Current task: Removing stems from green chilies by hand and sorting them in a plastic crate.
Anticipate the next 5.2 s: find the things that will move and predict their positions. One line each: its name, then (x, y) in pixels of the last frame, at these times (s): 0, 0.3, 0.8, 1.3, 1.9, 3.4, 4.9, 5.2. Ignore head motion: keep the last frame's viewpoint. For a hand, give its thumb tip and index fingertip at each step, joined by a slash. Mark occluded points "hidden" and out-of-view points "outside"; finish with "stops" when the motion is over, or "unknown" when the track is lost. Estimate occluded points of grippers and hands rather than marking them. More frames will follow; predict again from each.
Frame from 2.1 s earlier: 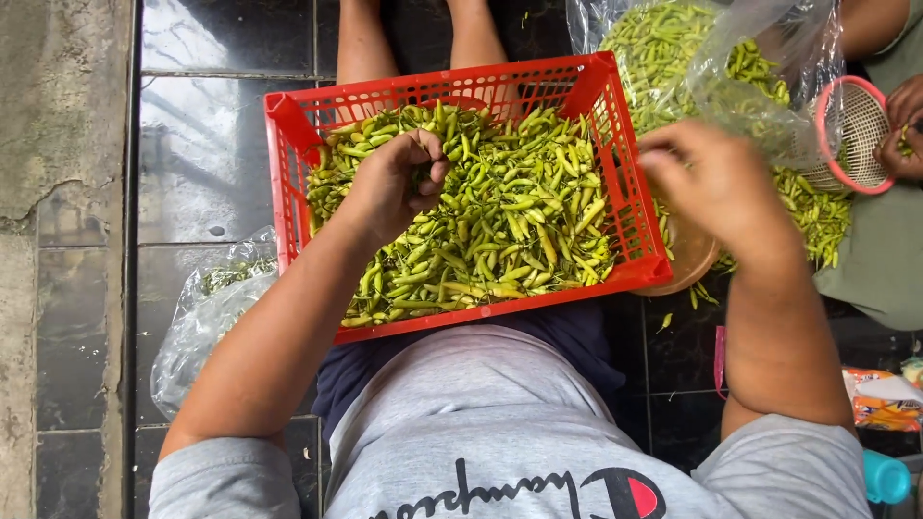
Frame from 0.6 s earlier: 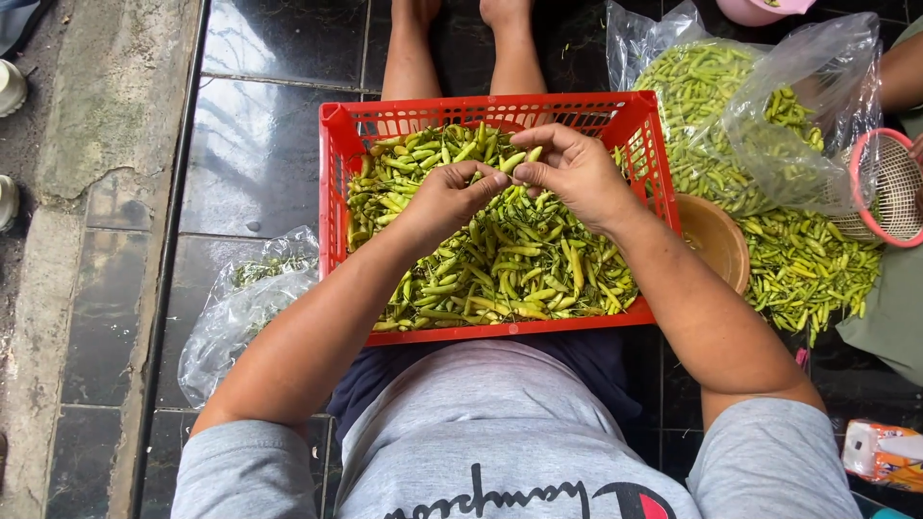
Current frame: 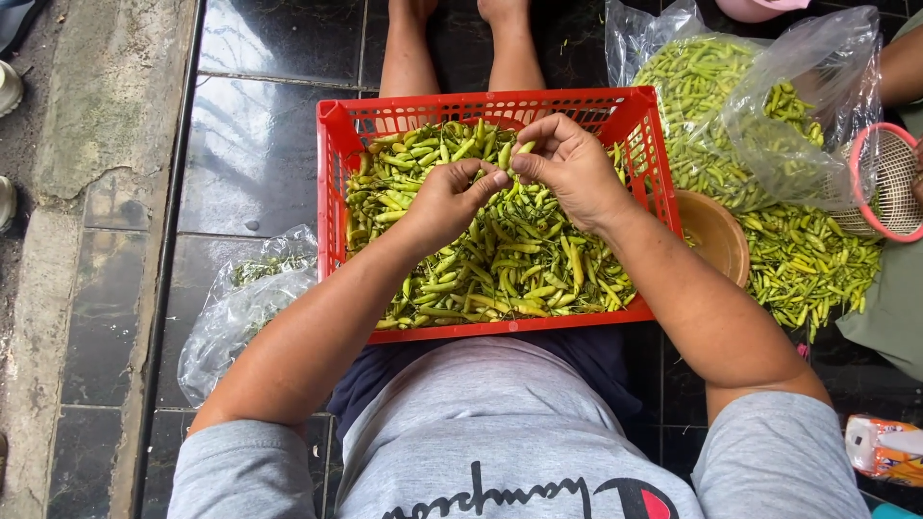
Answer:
handful of green chilies: (525, 150) (530, 146) (517, 184) (556, 169) hidden (543, 180) (557, 189) (549, 166)
left hand: (506, 176)/(508, 180) (507, 169)/(510, 172) (513, 198)/(511, 203) (486, 168)/(493, 176) (477, 165)/(486, 172) (494, 158)/(505, 168) (480, 234)/(472, 235) (501, 190)/(499, 196)
right hand: (511, 158)/(523, 135) (537, 132)/(537, 113) (517, 164)/(516, 166) (545, 133)/(540, 140) (533, 240)/(537, 226) (537, 149)/(536, 160) (528, 154)/(526, 157) (523, 164)/(521, 165)

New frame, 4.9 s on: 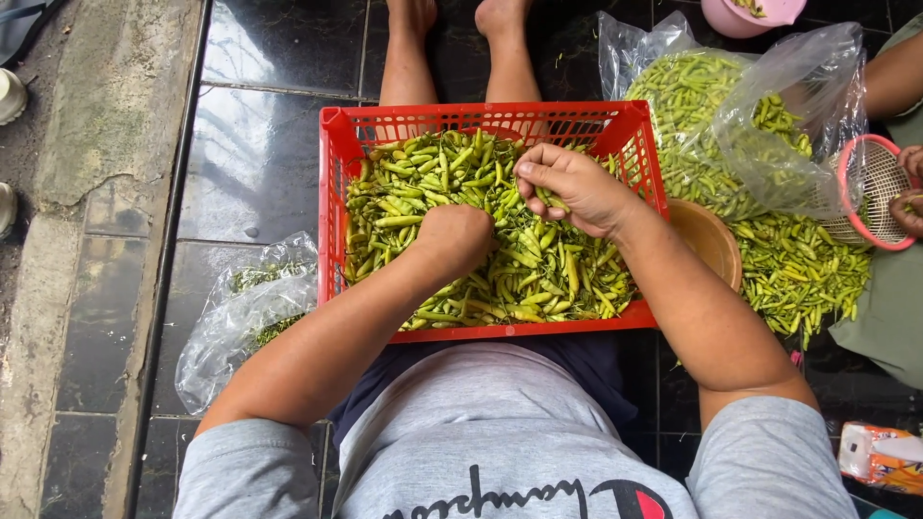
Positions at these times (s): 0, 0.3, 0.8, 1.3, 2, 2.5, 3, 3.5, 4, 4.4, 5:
handful of green chilies: (552, 199) (545, 176) (530, 188) (527, 186) (517, 202) (524, 191) (536, 194) (527, 165) (535, 180) (528, 174) (545, 175)
left hand: (478, 242)/(469, 243) (498, 199)/(496, 205) (493, 173)/(487, 186) (477, 168)/(477, 175) (472, 171)/(481, 184) (496, 178)/(481, 190) (486, 169)/(480, 194) (508, 188)/(508, 203) (504, 203)/(501, 210) (501, 194)/(503, 206) (463, 207)/(446, 200)
right hand: (525, 165)/(522, 168) (520, 175)/(518, 176) (501, 204)/(504, 180) (518, 197)/(506, 187) (505, 206)/(500, 202) (518, 195)/(506, 204) (527, 175)/(519, 189) (531, 161)/(522, 164) (512, 175)/(517, 178) (513, 183)/(512, 176) (554, 121)/(528, 152)

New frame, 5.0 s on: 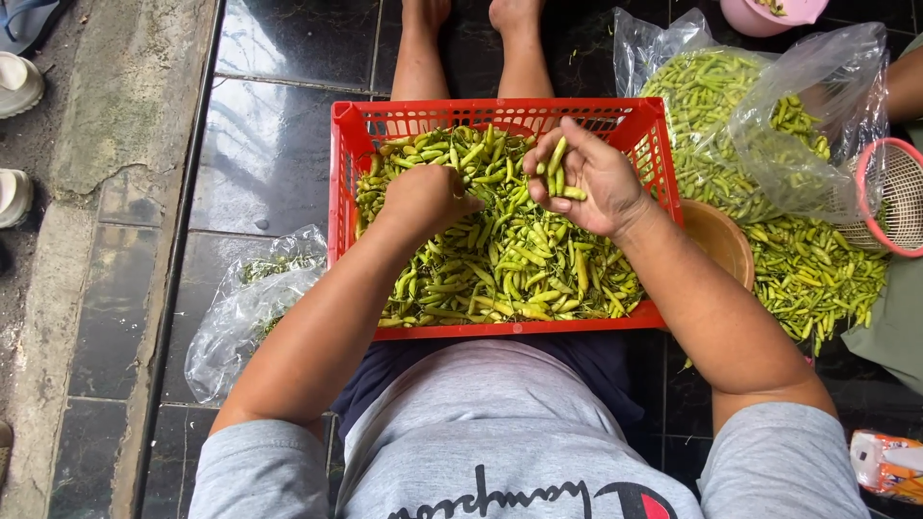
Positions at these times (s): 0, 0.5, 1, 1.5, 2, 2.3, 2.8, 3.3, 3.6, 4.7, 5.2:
handful of green chilies: (558, 173) (524, 195) (558, 208) (754, 199) hidden hidden hidden hidden hidden hidden hidden
bunch of chili stems: hidden hidden hidden hidden (272, 210) (194, 293) (281, 353) hidden hidden hidden hidden
left hand: (474, 204)/(457, 197) (490, 182)/(481, 185) (521, 189)/(520, 202) (496, 166)/(480, 186) (270, 191)/(280, 204) (193, 273)/(202, 281) (276, 326)/(262, 318) (509, 251)/(501, 233) (507, 240)/(508, 235) (519, 227)/(531, 224) (525, 235)/(535, 230)
right hand: (569, 119)/(542, 150) (494, 201)/(498, 198) (530, 218)/(533, 207) (739, 208)/(735, 182) (711, 288)/(712, 273) (720, 300)/(722, 285) (683, 248)/(689, 216) (538, 280)/(525, 267) (546, 247)/(536, 238) (549, 213)/(542, 192) (556, 190)/(550, 180)

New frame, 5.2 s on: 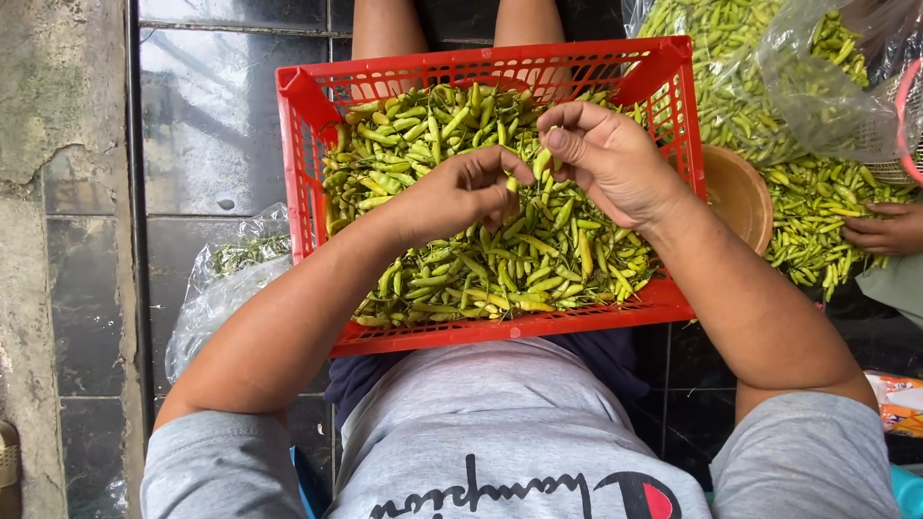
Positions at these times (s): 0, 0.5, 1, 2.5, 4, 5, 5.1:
handful of green chilies: (544, 161) (552, 144) (554, 163) (541, 147) (548, 152) (539, 205) (539, 201)
left hand: (516, 190)/(527, 183) (517, 161)/(515, 166) (520, 168)/(507, 150) (495, 134)/(492, 141) (508, 170)/(516, 171) (477, 166)/(492, 168) (490, 164)/(498, 182)
right hand: (552, 133)/(545, 119) (533, 146)/(530, 132) (527, 176)/(527, 155) (532, 159)/(525, 141) (545, 159)/(544, 144) (540, 210)/(542, 200) (540, 210)/(540, 204)

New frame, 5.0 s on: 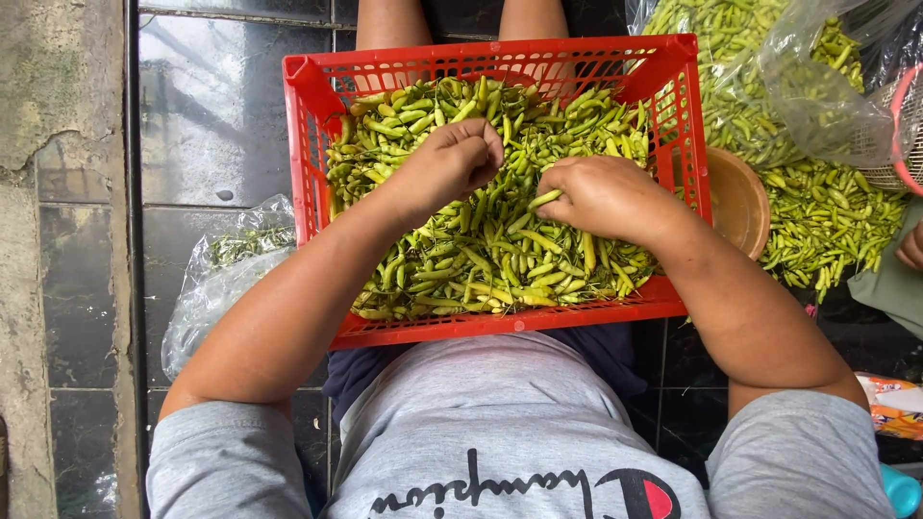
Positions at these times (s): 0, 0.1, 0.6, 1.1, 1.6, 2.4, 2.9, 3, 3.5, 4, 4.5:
handful of green chilies: (545, 199) (546, 195) (552, 176) (557, 161) (552, 189) (573, 144) (588, 140) (585, 145) hidden hidden hidden
left hand: (485, 157)/(500, 160) (497, 156)/(504, 175) (529, 185)/(509, 190) (528, 150)/(514, 176) (513, 119)/(507, 149) (517, 152)/(518, 163) (489, 127)/(498, 134) (476, 130)/(487, 129) (480, 137)/(502, 148) (506, 187)/(495, 185) (506, 180)/(501, 182)
right hand: (547, 203)/(547, 194) (546, 203)/(546, 198) (534, 207)/(536, 187) (535, 183)/(529, 172) (542, 157)/(532, 162) (537, 156)/(539, 147) (591, 112)/(585, 97) (589, 123)/(579, 114) (493, 201)/(494, 202) (529, 177)/(527, 168) (529, 175)/(525, 168)

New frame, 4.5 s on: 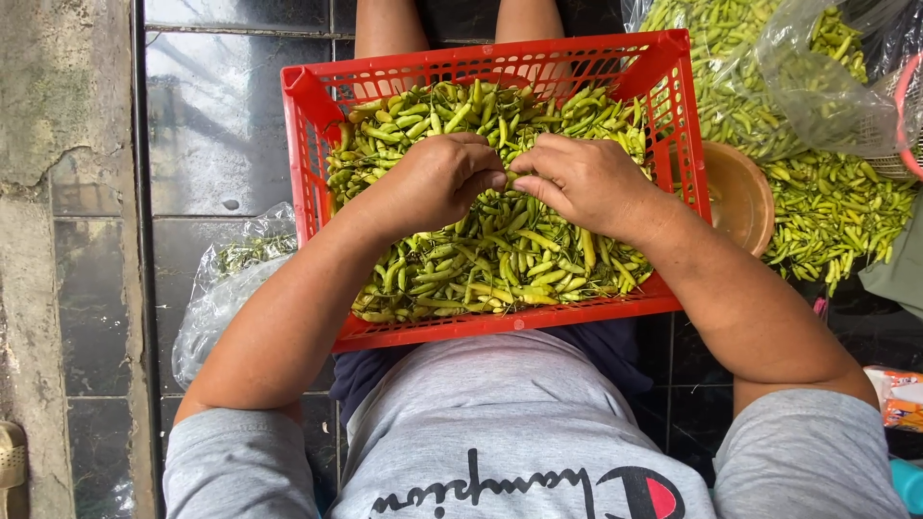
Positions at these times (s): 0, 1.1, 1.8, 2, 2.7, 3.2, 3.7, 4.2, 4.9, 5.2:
handful of green chilies: hidden (578, 157) (551, 160) (555, 159) (557, 156) (582, 167) (565, 147) (555, 154) (571, 142) (567, 166)
left hand: (499, 181)/(495, 184) (460, 219)/(436, 208) (516, 163)/(500, 183) (510, 156)/(495, 165) (491, 142)/(489, 149) (488, 229)/(488, 226) (495, 206)/(481, 212) (524, 189)/(516, 198) (500, 162)/(498, 175) (476, 154)/(492, 147)
right hand: (522, 177)/(519, 169) (563, 116)/(551, 129) (518, 179)/(515, 156) (520, 179)/(519, 152) (547, 163)/(536, 157) (558, 146)/(562, 138) (527, 157)/(527, 143) (526, 163)/(525, 142) (537, 139)/(541, 127) (538, 172)/(526, 177)

